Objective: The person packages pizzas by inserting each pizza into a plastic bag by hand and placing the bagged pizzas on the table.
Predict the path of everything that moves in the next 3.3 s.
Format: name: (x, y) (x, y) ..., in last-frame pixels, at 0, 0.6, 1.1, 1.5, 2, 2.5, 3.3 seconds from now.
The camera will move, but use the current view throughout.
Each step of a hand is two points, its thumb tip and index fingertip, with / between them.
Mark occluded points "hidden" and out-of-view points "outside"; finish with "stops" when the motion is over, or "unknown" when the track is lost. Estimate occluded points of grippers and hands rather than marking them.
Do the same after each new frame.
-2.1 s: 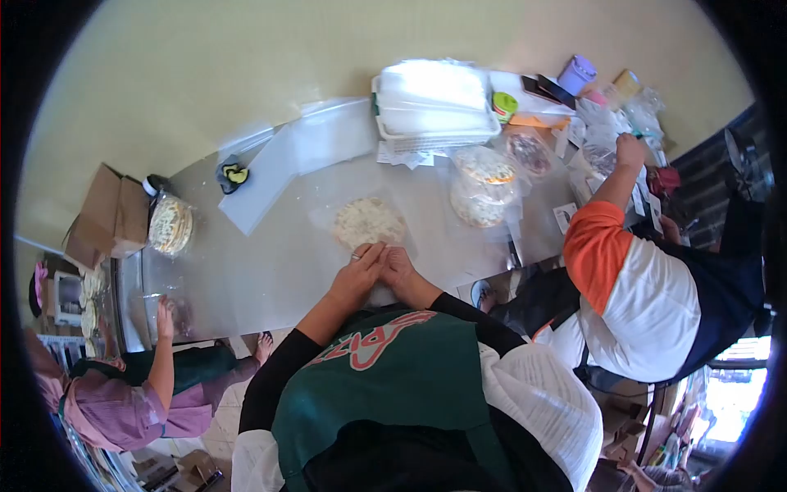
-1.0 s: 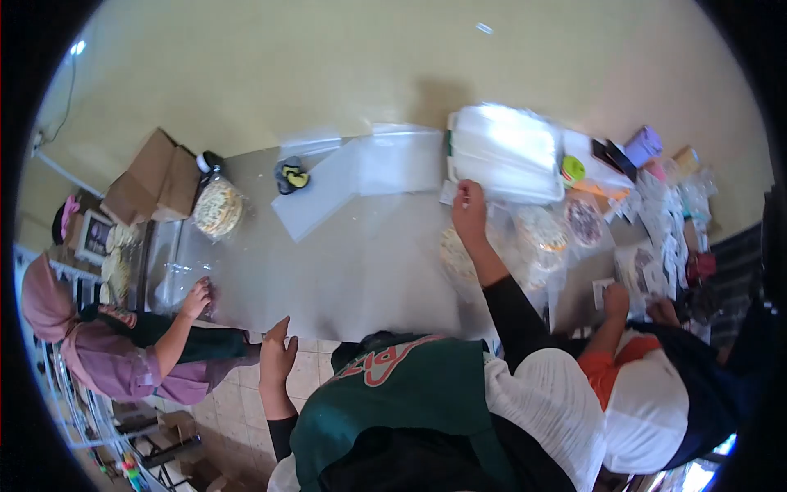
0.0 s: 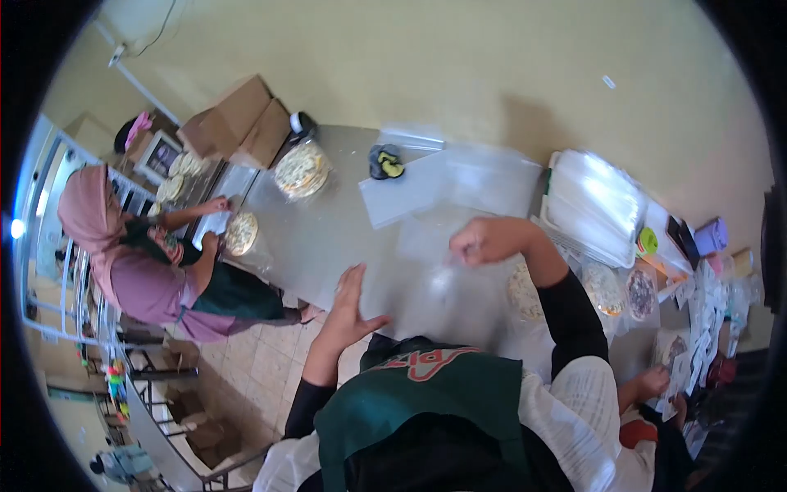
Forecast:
film-wrapped cheese pizza: (300, 167) (300, 167) (298, 167) (299, 168) (306, 172) (417, 262) (461, 310)
clear plastic bag: (443, 252) (336, 285) (252, 291) (259, 271) (259, 257) (328, 202) (423, 248)
left hand: (383, 316)/(365, 268) (296, 298)/(302, 303) (244, 304)/(255, 310) (256, 294)/(258, 293) (254, 271)/(259, 265) (327, 231)/(330, 221) (425, 293)/(426, 275)
right hand: (470, 256)/(471, 255) (347, 230)/(350, 235) (299, 173)/(308, 175) (296, 165)/(307, 165) (325, 170)/(325, 163) (442, 273)/(430, 248) (480, 318)/(472, 301)

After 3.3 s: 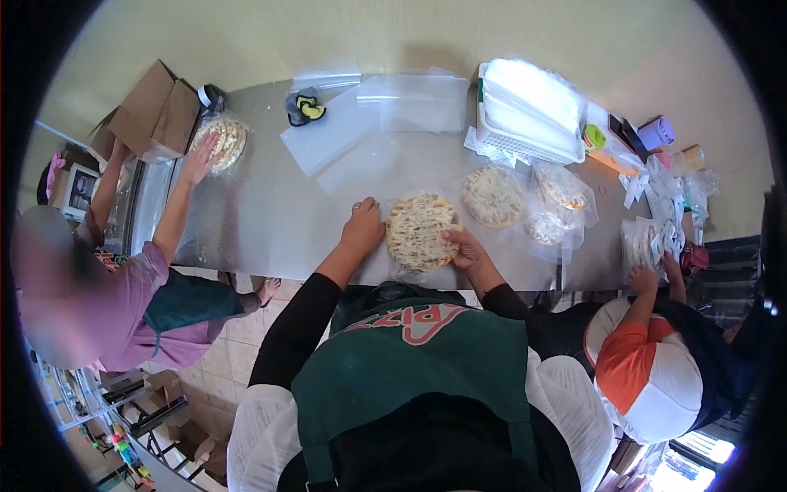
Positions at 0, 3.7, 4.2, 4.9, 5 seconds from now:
film-wrapped cheese pizza: (423, 231) (430, 233) (434, 201) (425, 209) (425, 215)
clear plastic bag: (366, 178) (399, 173) (412, 189) (427, 207) (424, 215)
left hand: (380, 224)/(376, 206) (385, 225)/(395, 201) (408, 239)/(412, 209) (411, 256)/(420, 235) (414, 259)/(425, 239)
right hand: (446, 234)/(432, 220) (451, 206)/(423, 197) (450, 192)/(428, 178) (447, 215)/(434, 202) (448, 220)/(435, 207)

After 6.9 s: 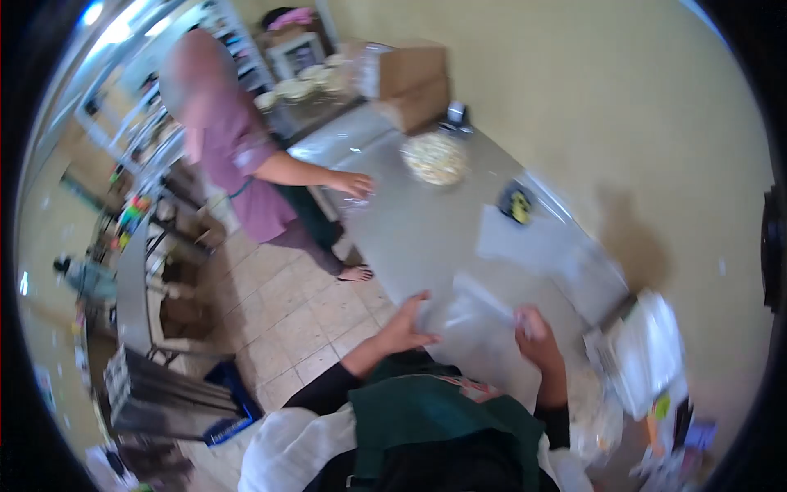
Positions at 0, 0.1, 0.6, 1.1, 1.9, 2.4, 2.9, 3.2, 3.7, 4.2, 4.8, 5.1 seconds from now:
film-wrapped cheese pizza: (434, 156) (434, 156) (434, 156) (434, 156) (433, 153) (427, 147) (467, 204) (458, 202) (463, 205) (503, 283) hidden hidden
clear plastic bag: (477, 314) (460, 323) (422, 313) (391, 297) (352, 254) (350, 229) (374, 221) (376, 221) (380, 229) (467, 225) (535, 308) (519, 314)
left hand: (435, 334)/(426, 296) (445, 329)/(436, 291) (380, 306)/(381, 303) (379, 298)/(369, 294) (341, 262)/(340, 259) (347, 242)/(346, 240) (366, 243)/(365, 239) (367, 244)/(367, 241) (360, 231)/(361, 225) (442, 215)/(456, 213) (503, 292)/(524, 286) (487, 310)/(512, 303)
right hand: (522, 322)/(520, 313) (499, 336)/(498, 326) (461, 294)/(457, 280) (404, 281)/(404, 272) (434, 154)/(441, 164) (430, 143)/(439, 142) (488, 208)/(479, 195) (476, 199)/(467, 189) (486, 203)/(472, 188) (536, 285)/(523, 257) unknown

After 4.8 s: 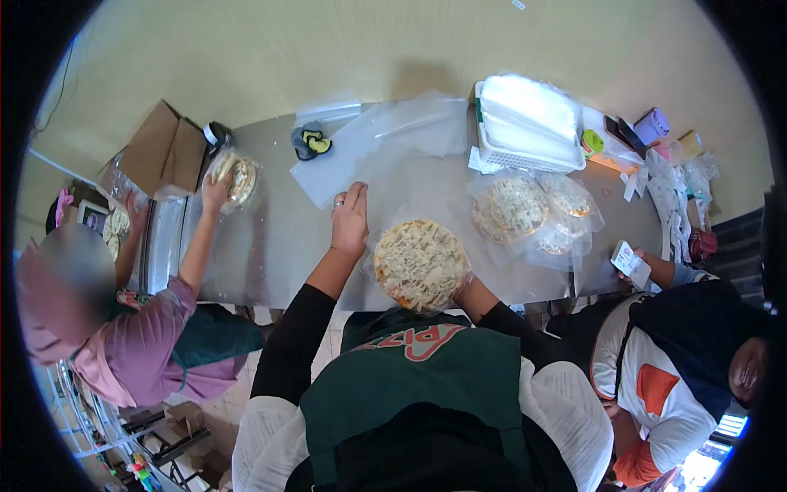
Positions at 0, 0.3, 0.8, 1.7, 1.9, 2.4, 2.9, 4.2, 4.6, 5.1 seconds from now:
film-wrapped cheese pizza: hidden hidden hidden (444, 235) (446, 232) (440, 241) (442, 231) (404, 225) (405, 229) (465, 208)
clear plastic bag: (393, 191) (387, 206) (400, 215) (401, 201) (402, 195) (399, 208) (406, 204) (400, 231) (405, 240) (461, 213)
left hand: (357, 210)/(366, 188) (365, 235)/(373, 209) (373, 247)/(383, 221) (408, 259)/(420, 230) (411, 259)/(423, 231) (411, 266)/(441, 251) (409, 262)/(428, 242) (395, 276)/(367, 253) (383, 261)/(379, 262) (437, 236)/(439, 239)

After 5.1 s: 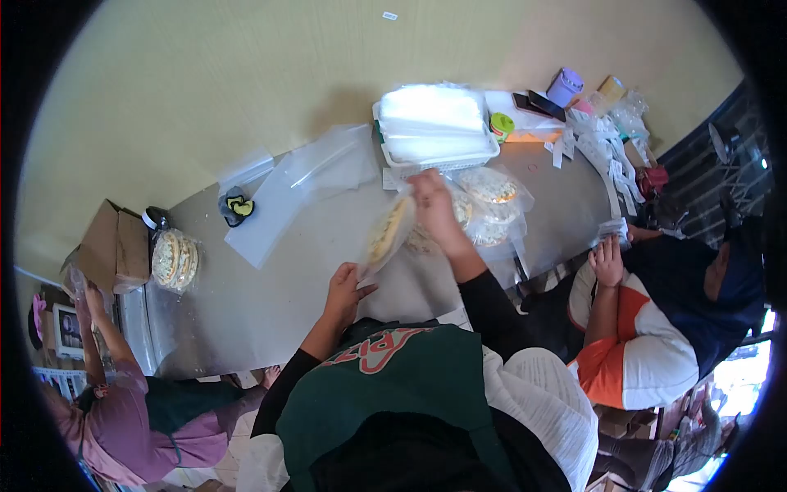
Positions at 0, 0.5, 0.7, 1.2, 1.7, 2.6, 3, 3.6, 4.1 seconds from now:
film-wrapped cheese pizza: (389, 231) (436, 220) (444, 213) stops
clear plastic bag: (389, 236) (436, 222) (443, 215) stops
clear plastic bag: hidden hidden hidden (331, 165) (328, 161) (333, 160) (297, 156) (270, 326) (248, 357)
left hand: (361, 268)/(364, 270) (358, 295)/(358, 293) (329, 321)/(329, 319) (322, 373)/(320, 371) (314, 371)/(313, 369) (310, 354)/(311, 352) (287, 328)/(278, 323) (259, 357)/(254, 346) (252, 388)/(241, 373)
right hand: (420, 193)/(410, 183) (471, 176)/(470, 157) (364, 178)/(359, 166) (309, 150)/(308, 148) (315, 157)/(306, 157) (337, 147)/(333, 145) (318, 203)/(312, 200) (246, 332)/(243, 329) (172, 257)/(181, 256)

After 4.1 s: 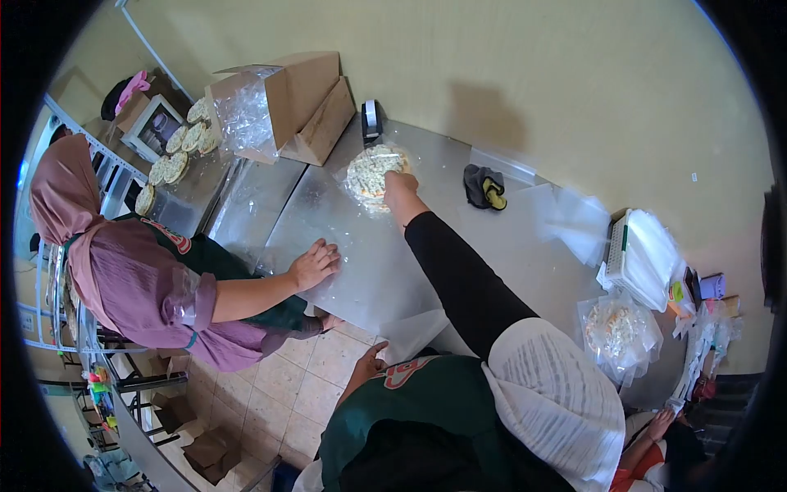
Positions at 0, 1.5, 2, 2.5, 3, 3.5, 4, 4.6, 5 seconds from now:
film-wrapped cheese pizza: (375, 175) (531, 257) (605, 366) (615, 366) (617, 362) (600, 353) (580, 358) (528, 354) (511, 361)
clear plastic bag: (412, 335) (464, 303) (523, 316) (530, 301) (510, 305) (518, 303) (536, 292) (554, 302) (547, 308)
left hand: (393, 365)/(388, 343) (424, 320)/(441, 295) (506, 350)/(512, 347) (550, 317)/(543, 305) (540, 322)/(534, 317) (523, 327)/(524, 326) (522, 322)/(524, 321) (524, 314)/(534, 293) (515, 316)/(533, 299)
right hand: (389, 176)/(395, 181) (569, 265)/(545, 242) (630, 378)/(620, 353) (638, 376)/(629, 355) (640, 368)/(629, 349) (625, 361)/(614, 341) (609, 369)/(595, 346) (566, 343)/(543, 331) (548, 352)/(527, 340)

